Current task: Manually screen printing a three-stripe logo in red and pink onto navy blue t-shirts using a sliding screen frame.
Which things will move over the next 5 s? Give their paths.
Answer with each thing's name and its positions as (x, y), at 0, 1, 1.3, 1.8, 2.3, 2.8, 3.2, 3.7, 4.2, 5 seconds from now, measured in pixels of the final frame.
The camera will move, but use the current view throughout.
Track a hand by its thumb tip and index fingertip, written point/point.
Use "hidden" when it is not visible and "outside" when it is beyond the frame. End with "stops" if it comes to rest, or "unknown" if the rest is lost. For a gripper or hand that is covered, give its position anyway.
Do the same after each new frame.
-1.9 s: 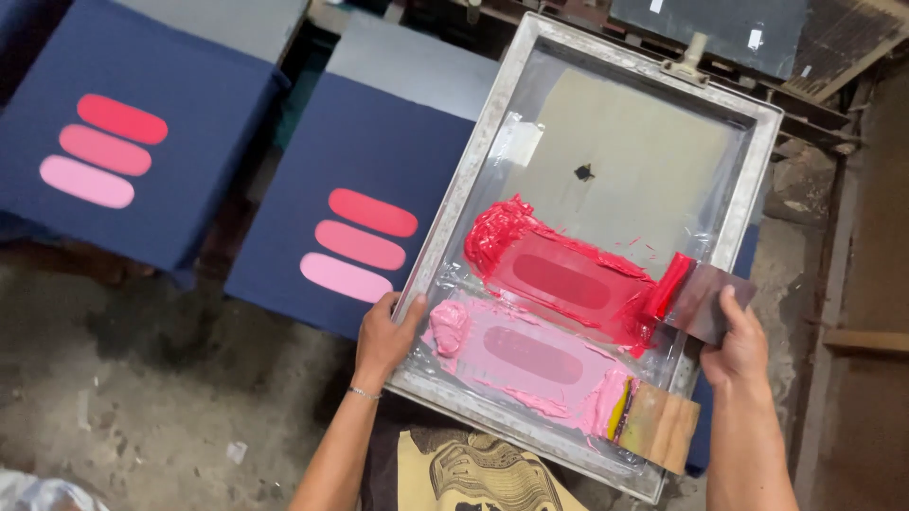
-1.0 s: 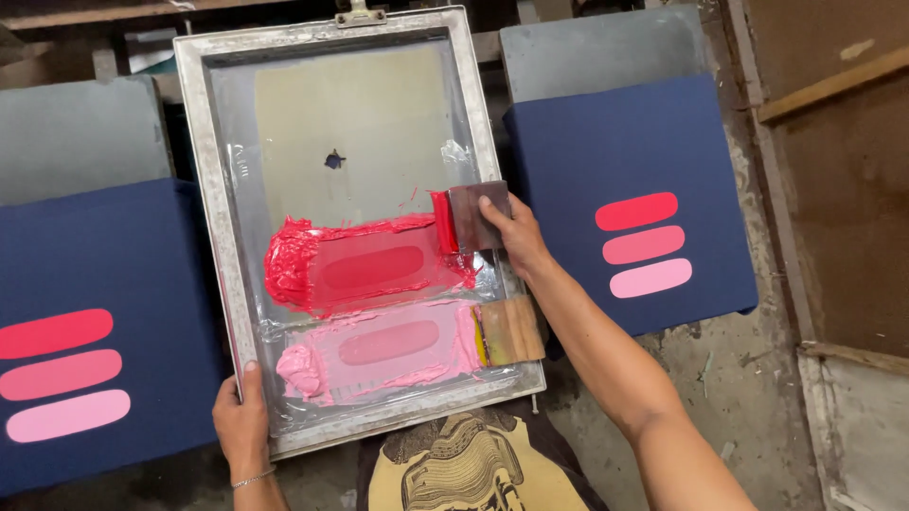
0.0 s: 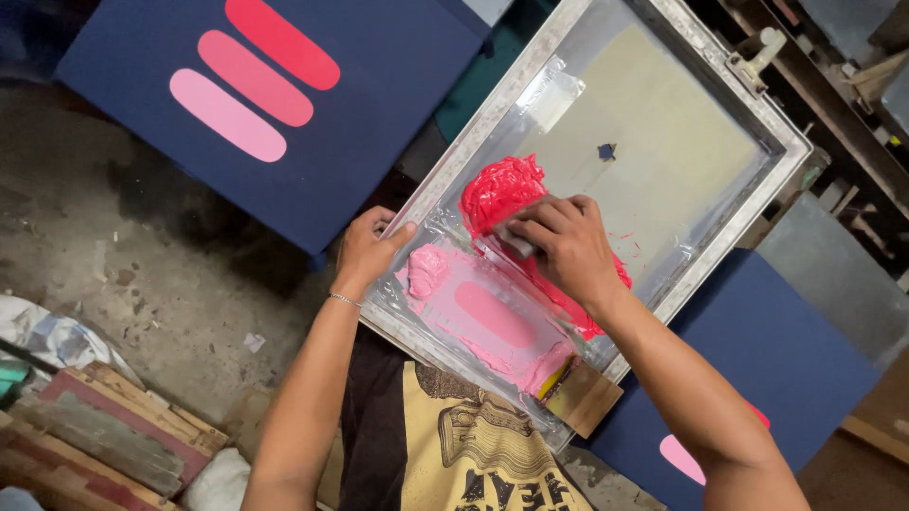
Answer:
aluminium screen printing frame: (575, 216) (574, 214) (574, 211) (585, 222) (568, 215) (578, 223) (559, 235) (564, 227) (586, 229) (593, 234)
dark brown squeegee with red-inked blade: (523, 236) (586, 294) (612, 303) (650, 317) (645, 316) (645, 316) (645, 316) (645, 316) (645, 316) (652, 319)
light wooden squeegee with yellow blade: (579, 396) (579, 396) (579, 396) (579, 396) (580, 389) (519, 346) (457, 310) (510, 358) (585, 370) (592, 384)
left hand: (415, 228)/(400, 223) (407, 224)/(396, 221) (411, 219)/(400, 217) (414, 221)/(405, 219) (407, 214)/(399, 214) (416, 222)/(400, 216) (413, 227)/(399, 218) (416, 219)/(399, 222) (415, 229)/(394, 231) (406, 227)/(390, 248)
right hand: (528, 237)/(513, 229) (571, 294)/(586, 299) (605, 306)/(615, 305) (646, 319)/(673, 311) (595, 399)/(614, 400) (529, 362)/(524, 340) (466, 303)/(461, 302) (519, 353)/(523, 365) (590, 389)/(599, 373) (617, 394)/(616, 381)

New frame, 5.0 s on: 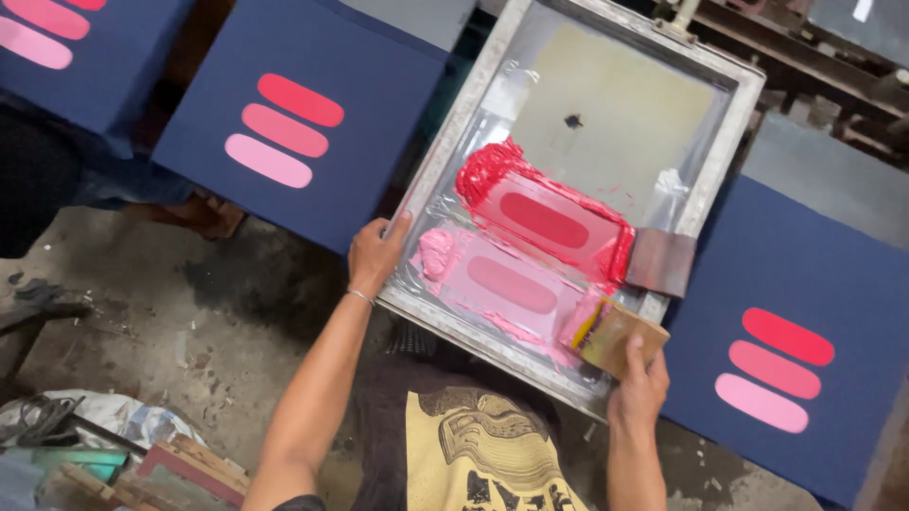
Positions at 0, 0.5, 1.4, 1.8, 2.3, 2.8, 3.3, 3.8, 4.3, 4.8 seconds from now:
aluminium screen printing frame: (568, 187) (573, 190) (564, 187) (564, 189) (562, 188) (545, 185) (546, 189) (559, 187) (565, 189) (567, 187)
light wooden squeegee with yellow blade: (616, 338) (623, 348) (615, 342) (614, 342) (485, 281) (459, 283) (503, 301) (580, 329) (612, 344) (612, 348)
left hand: (405, 215)/(399, 242) (416, 223)/(408, 242) (409, 221)/(398, 236) (424, 231)/(405, 234) stops
right hand: (639, 337)/(640, 331) (644, 347)/(649, 339) (635, 335)/(642, 329) (631, 336)/(633, 328) (494, 291)/(484, 278) (468, 277)/(461, 278) (514, 293)/(508, 296) (595, 334)/(588, 329) (611, 338)/(629, 344) (662, 266)/(698, 257)

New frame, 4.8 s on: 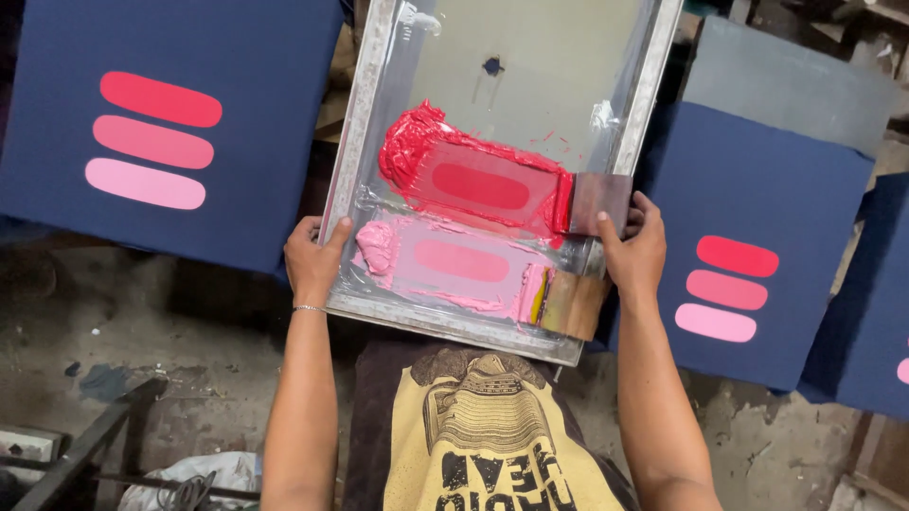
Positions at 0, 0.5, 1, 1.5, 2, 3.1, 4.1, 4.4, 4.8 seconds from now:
aluminium screen printing frame: (494, 146) (499, 146) (483, 131) (472, 131) (487, 142) (494, 154) (496, 149) (496, 142) (490, 143)
dark brown squeegee with red-inked blade: (595, 204) (533, 170) (434, 184) (481, 207) (546, 227) (610, 196) (605, 194) (604, 194) (507, 178)
right hand: (604, 216)/(639, 198) (536, 187)/(547, 168) (446, 178)/(431, 176) (469, 207)/(477, 201) (543, 225)/(550, 222) (634, 183)/(638, 178) (624, 181)/(626, 176) (623, 179)/(624, 177) (495, 195)/(492, 175)

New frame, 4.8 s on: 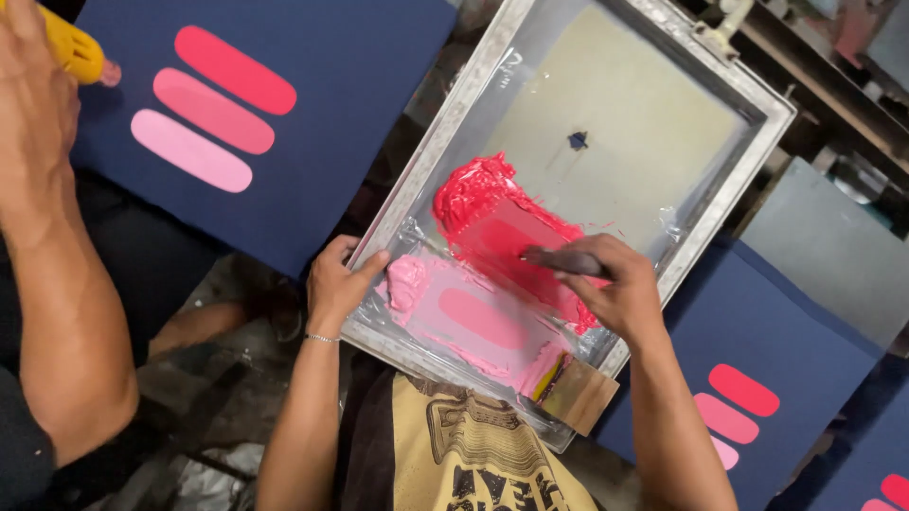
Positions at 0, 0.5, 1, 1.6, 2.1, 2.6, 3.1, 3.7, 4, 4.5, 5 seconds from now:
aluminium screen printing frame: (554, 213) (546, 202) (547, 202) (548, 207) (556, 212) (547, 207) (551, 215) (526, 222) (531, 220) (542, 221) (556, 227)
dark brown squeegee with red-inked blade: (565, 263) (498, 241) (510, 264) (582, 312) (625, 312) (625, 311) (625, 311) (625, 311) (625, 311) (625, 311) (616, 314)
light wooden squeegee with yellow blade: (577, 393) (577, 393) (577, 393) (577, 393) (577, 393) (577, 393) (515, 360) (442, 332) (492, 353) (550, 372) (575, 373)
left hand: (389, 255)/(364, 247) (385, 258)/(362, 247) (384, 253)/(361, 245) (380, 248)/(359, 242) (379, 251)/(363, 245) (374, 246)/(358, 241) (386, 252)/(364, 243) (385, 246)/(362, 241) (384, 246)/(362, 245) (377, 249)/(355, 242) (388, 207)/(368, 217)
right hand: (549, 275)/(553, 257) (513, 243)/(491, 237) (502, 265)/(514, 257) (580, 308)/(587, 311) (630, 319)/(645, 313) (627, 367)/(652, 365) (500, 376)/(509, 349) (461, 319)/(451, 332) (499, 351)/(497, 358) (562, 387)/(559, 369) (599, 376)/(599, 361)

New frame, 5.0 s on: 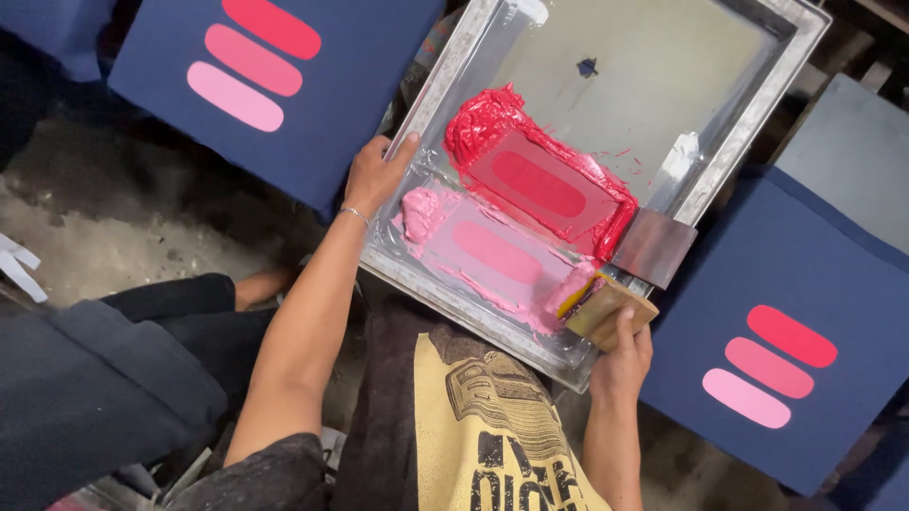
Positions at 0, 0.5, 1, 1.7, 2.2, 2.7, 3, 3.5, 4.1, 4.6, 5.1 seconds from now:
aluminium screen printing frame: (579, 153) (587, 136) (584, 143) (587, 147) (583, 140) (569, 132) (555, 130) (557, 132) (563, 139) stops
light wooden squeegee with yellow blade: (606, 311) (621, 311) (621, 313) (611, 310) (615, 309) (460, 242) (450, 240) (442, 252) (526, 294) (592, 301) (595, 317)
right hand: (630, 309)/(633, 300) (646, 315)/(641, 308) (640, 316)/(642, 311) (633, 315)/(628, 303) (639, 313)/(633, 304) (467, 249)/(456, 243) (466, 248)/(448, 246) (464, 243)/(453, 248) (561, 298)/(540, 300) (596, 319)/(610, 309) (612, 307)/(657, 311)

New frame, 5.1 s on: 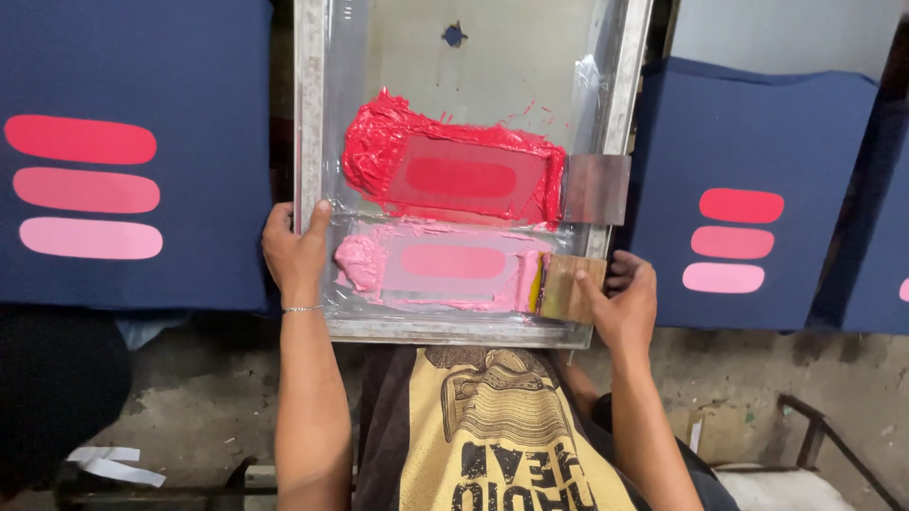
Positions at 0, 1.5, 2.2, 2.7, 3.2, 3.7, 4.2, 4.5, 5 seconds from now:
aluminium screen printing frame: (466, 131) (443, 123) (459, 128) (470, 131) (476, 132) (472, 133) (466, 136) (462, 129) (478, 125)
dark brown squeegee with red-inked blade: (591, 189) (435, 206) (541, 202) (584, 181) (601, 165) (589, 175) (589, 169) (586, 171) (532, 145)
left hand: (325, 205)/(308, 212) (323, 213)/(302, 215) (322, 206)/(302, 209) (305, 225)/(294, 240) (297, 222)/(297, 238) (305, 229)/(309, 255) (312, 225)/(308, 247) (316, 228)/(307, 246) (329, 230)/(313, 235)
right hand: (581, 274)/(621, 257) (420, 200)/(429, 201) (541, 192)/(548, 194) (597, 162)/(602, 148) (621, 146)/(624, 135) (611, 159)/(608, 156) (612, 155)/(604, 151) (608, 157)/(601, 153) (521, 149)/(540, 136)

